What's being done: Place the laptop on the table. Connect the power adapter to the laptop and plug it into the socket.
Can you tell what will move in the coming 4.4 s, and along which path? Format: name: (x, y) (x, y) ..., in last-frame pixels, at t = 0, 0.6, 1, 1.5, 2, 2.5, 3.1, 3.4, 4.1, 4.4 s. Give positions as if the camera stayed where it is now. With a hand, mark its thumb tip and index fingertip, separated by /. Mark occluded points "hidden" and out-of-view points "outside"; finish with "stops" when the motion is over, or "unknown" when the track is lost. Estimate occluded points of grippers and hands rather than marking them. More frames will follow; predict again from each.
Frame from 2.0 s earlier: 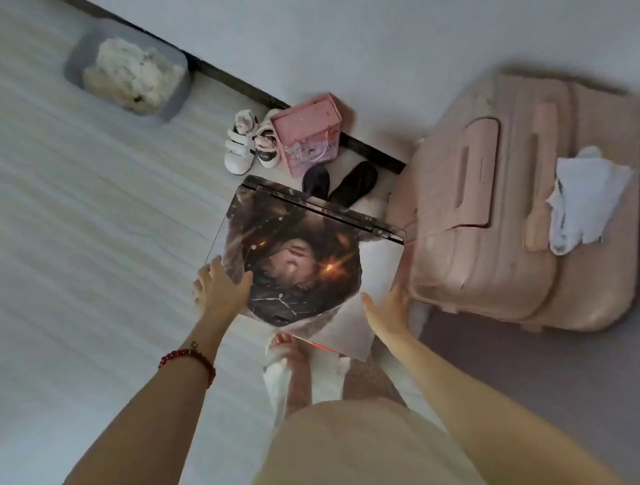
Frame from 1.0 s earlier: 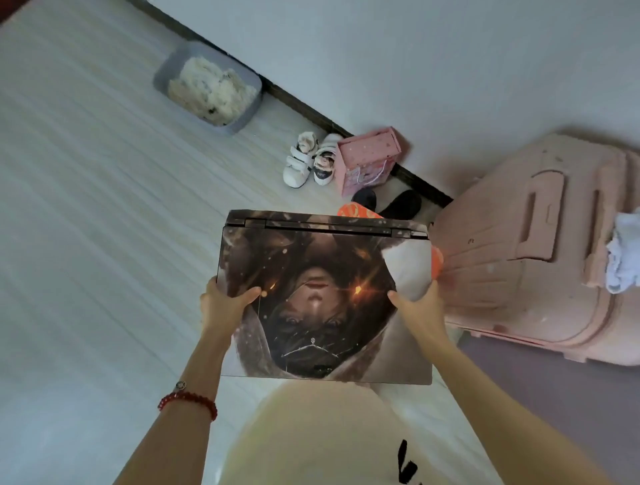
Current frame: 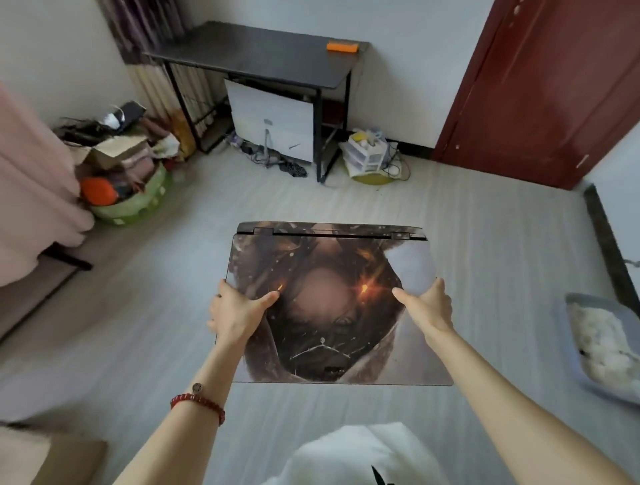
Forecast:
laptop with illustrated lid: (332, 304) (257, 190) (237, 143) (249, 102) (255, 88) (260, 88) (260, 90) (260, 89) (263, 83) (253, 70)
left hand: (278, 290)/(234, 288) (204, 143)/(170, 150) (187, 93)/(158, 98) (209, 49)/(190, 52) (222, 35)/(208, 38) (233, 37)/(223, 39) (233, 41)/(223, 42) (234, 41)/(223, 42) (235, 37)/(228, 34) (199, 32)/(197, 34)
right hand: (393, 288)/(433, 280) (282, 128)/(308, 124) (247, 85)/(269, 83) (256, 47)/(274, 48) (262, 34)/(275, 38) (266, 38)/(279, 43) (266, 43)/(278, 46) (266, 42)/(278, 45) (258, 38)/(266, 39) (223, 31)/(223, 34)

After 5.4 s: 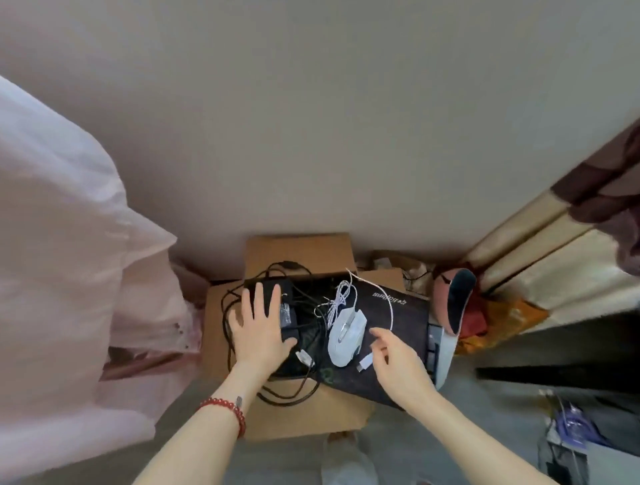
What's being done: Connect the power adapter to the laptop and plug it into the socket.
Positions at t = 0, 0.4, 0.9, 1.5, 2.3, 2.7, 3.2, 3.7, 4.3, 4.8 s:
black power adapter with cable: (284, 312) (282, 313) (275, 298) (243, 301) hidden hidden hidden hidden hidden hidden
left hand: (297, 331)/(271, 282) (271, 296)/(267, 276) (270, 301)/(257, 310) (194, 179)/(197, 188) unknown
right hand: (375, 342)/(369, 325) (342, 306)/(338, 294) (312, 305)/(312, 268) (254, 251)/(238, 152) unknown

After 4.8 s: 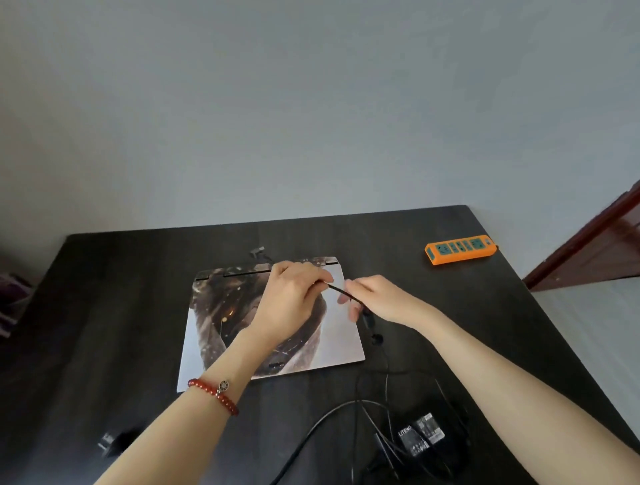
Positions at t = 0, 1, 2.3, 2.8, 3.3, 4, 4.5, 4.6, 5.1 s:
black power adapter with cable: (418, 440) (381, 289) (358, 266) (361, 264) (360, 264) (358, 263) (361, 265) stops
left hand: (320, 282)/(327, 279) (312, 244)/(306, 236) (273, 261)/(275, 264) (282, 262)/(284, 264) (283, 261)/(284, 265) (282, 262)/(282, 254) (283, 260)/(283, 254) (282, 260)/(280, 252) (198, 394)/(190, 379)
right hand: (345, 283)/(338, 303) (345, 234)/(334, 226) (295, 251)/(290, 251) (303, 251)/(296, 251) (301, 250)/(293, 251) (301, 254)/(291, 254) (302, 262)/(291, 252) (304, 266)/(296, 251) (278, 366)/(268, 358)

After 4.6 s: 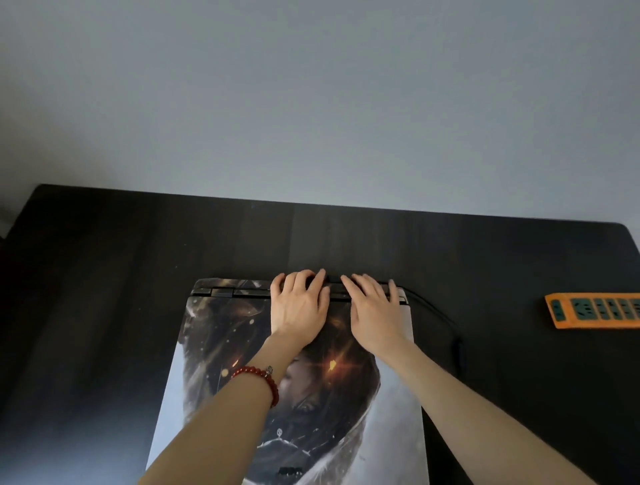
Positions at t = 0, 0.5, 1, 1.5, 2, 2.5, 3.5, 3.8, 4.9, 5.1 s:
black power adapter with cable: (452, 330) (452, 330) outside outside outside outside (578, 305) (570, 305) (576, 309) (583, 306)
left hand: (322, 286)/(320, 268) outside/(159, 480) outside outside outside (636, 379)/(622, 345) (567, 317)/(553, 284) (570, 320)/(554, 283) (564, 321)/(546, 284) (555, 334)/(543, 306)
right hand: (353, 300)/(344, 272) outside/(279, 474) outside outside outside outside (625, 300)/(611, 293) (606, 311)/(597, 291) (584, 315)/(582, 298) (601, 314)/(593, 293)

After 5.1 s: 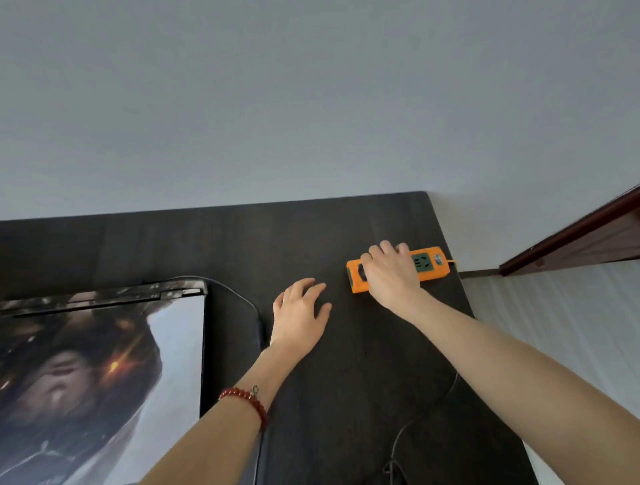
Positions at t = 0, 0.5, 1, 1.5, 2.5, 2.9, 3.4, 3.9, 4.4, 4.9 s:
black power adapter with cable: (364, 272) outside outside outside (272, 233) (266, 221) (267, 223) (273, 223) stops
orange power strip: (398, 269) (399, 264) (399, 264) (399, 264) (399, 264) (399, 264) (386, 264) (392, 262) (385, 264) (397, 270)
left hand: (328, 301)/(324, 278) outside/(221, 468) outside outside (224, 266)/(211, 229) (230, 262)/(213, 234) (295, 289)/(293, 255) (331, 271)/(321, 235) (343, 291)/(336, 240) (310, 291)/(305, 265)
right hand: (373, 276)/(369, 259) outside outside outside (300, 253)/(287, 200) (289, 245)/(277, 201) (378, 277)/(383, 236) (386, 205)/(381, 208) (426, 265)/(421, 242) (420, 315)/(432, 286)

